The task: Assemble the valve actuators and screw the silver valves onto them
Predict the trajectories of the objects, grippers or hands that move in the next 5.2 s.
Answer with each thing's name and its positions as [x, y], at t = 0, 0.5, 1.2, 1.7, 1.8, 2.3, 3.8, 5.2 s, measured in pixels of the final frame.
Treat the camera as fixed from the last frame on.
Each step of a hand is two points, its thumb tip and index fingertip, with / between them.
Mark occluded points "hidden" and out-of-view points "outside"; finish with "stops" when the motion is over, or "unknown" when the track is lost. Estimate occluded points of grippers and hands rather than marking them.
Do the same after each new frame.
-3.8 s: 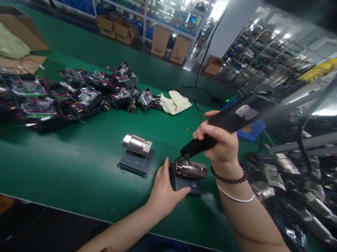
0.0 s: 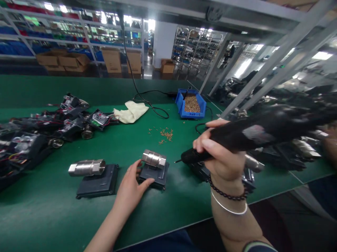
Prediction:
black electric screwdriver: [242, 137] [198, 133] [185, 129] [185, 129] [193, 124] [182, 124] [208, 162] hidden
black actuator with silver valve: [154, 168] [153, 169] [153, 170] [154, 175] [157, 176] [160, 177] [161, 174] hidden
left hand: [149, 177]/[143, 163] [150, 177]/[144, 157] [154, 177]/[151, 165] [157, 179]/[153, 172] [158, 179]/[153, 171] [156, 181]/[153, 169] [154, 206]/[152, 166] unknown
right hand: [201, 141]/[209, 126] [177, 138]/[181, 128] [168, 133]/[173, 132] [178, 125]/[177, 120] [179, 122]/[182, 115] [165, 123]/[170, 118] [157, 189]/[158, 166] unknown

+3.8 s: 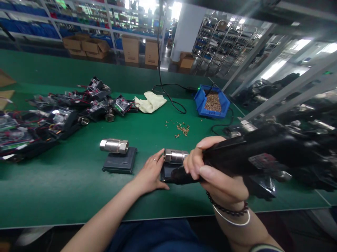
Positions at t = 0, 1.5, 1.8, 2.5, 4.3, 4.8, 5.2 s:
black electric screwdriver: [245, 155] hidden hidden [166, 142] stops
black actuator with silver valve: [175, 164] hidden hidden [197, 179] hidden hidden hidden

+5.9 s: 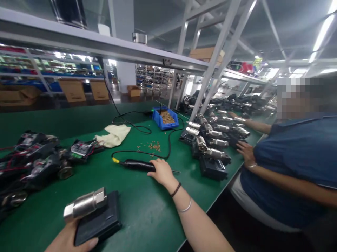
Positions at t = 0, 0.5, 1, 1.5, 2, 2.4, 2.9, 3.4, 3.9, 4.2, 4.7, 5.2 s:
black electric screwdriver: [141, 166] [166, 152] [164, 132] [165, 132] [169, 130] [164, 131] [172, 145] [129, 184] [140, 181] [171, 174] [170, 172] [157, 171]
black actuator with silver valve: hidden hidden [129, 218] [132, 215] [133, 212] [132, 213] [132, 215] [132, 215] [131, 211] [138, 210] stops
right hand: [147, 171]/[149, 164] [160, 149]/[151, 145] [153, 128]/[158, 119] [157, 131]/[161, 129] [156, 128]/[161, 121] [155, 132]/[159, 130] [160, 141]/[167, 128] [137, 174]/[140, 150] [148, 182]/[148, 151] [159, 183]/[160, 158] [153, 187]/[154, 166] [146, 198]/[139, 171]

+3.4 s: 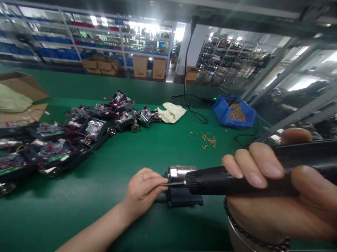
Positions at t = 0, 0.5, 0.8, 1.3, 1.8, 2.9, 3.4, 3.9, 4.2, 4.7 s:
black electric screwdriver: [274, 172] hidden outside [331, 187] [293, 173] [308, 147] [225, 150] [223, 155] [232, 134] [198, 121]
left hand: [166, 185]/[169, 182] [173, 199]/[166, 175] [173, 212]/[173, 171] [173, 207]/[174, 172] [173, 204]/[177, 172] [166, 179]/[167, 164] [163, 175]/[163, 173] [162, 175]/[166, 176] [173, 193]/[161, 160] [185, 214]/[168, 166]

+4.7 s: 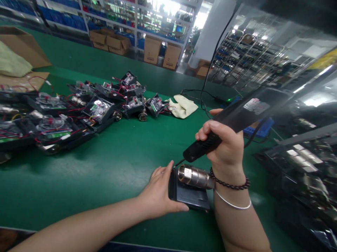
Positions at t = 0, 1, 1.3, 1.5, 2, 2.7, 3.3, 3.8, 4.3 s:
black electric screwdriver: [234, 120] [219, 123] [219, 122] [266, 121] [251, 127] outside [306, 172] [307, 176] outside
black actuator with silver valve: [192, 187] [191, 186] [189, 185] [187, 181] [188, 174] [190, 178] stops
left hand: [187, 213]/[173, 161] [182, 207]/[174, 163] [176, 199]/[176, 169] [174, 195]/[173, 165] [174, 186]/[169, 157] [169, 166]/[171, 160] [167, 165]/[171, 167] [170, 169]/[168, 170] [169, 194]/[174, 158]
right hand: [209, 123]/[213, 114] [199, 130]/[197, 121] [201, 130]/[194, 118] [250, 117]/[245, 104] [241, 118]/[246, 117] outside unknown

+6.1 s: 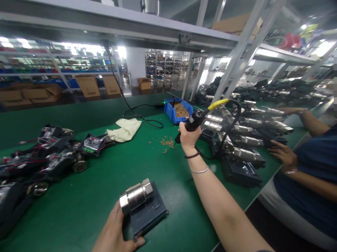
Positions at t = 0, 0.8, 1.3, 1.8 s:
black electric screwdriver: [191, 125] [204, 122] [172, 180] [159, 180]
black actuator with silver valve: [143, 206] [145, 204] [145, 213] [145, 213]
left hand: [134, 233]/[131, 197] [131, 235]/[127, 198] [123, 228]/[121, 216] [114, 223]/[119, 224]
right hand: [181, 123]/[184, 122] [188, 118]/[192, 114] [170, 166]/[171, 149] [160, 169]/[162, 153]

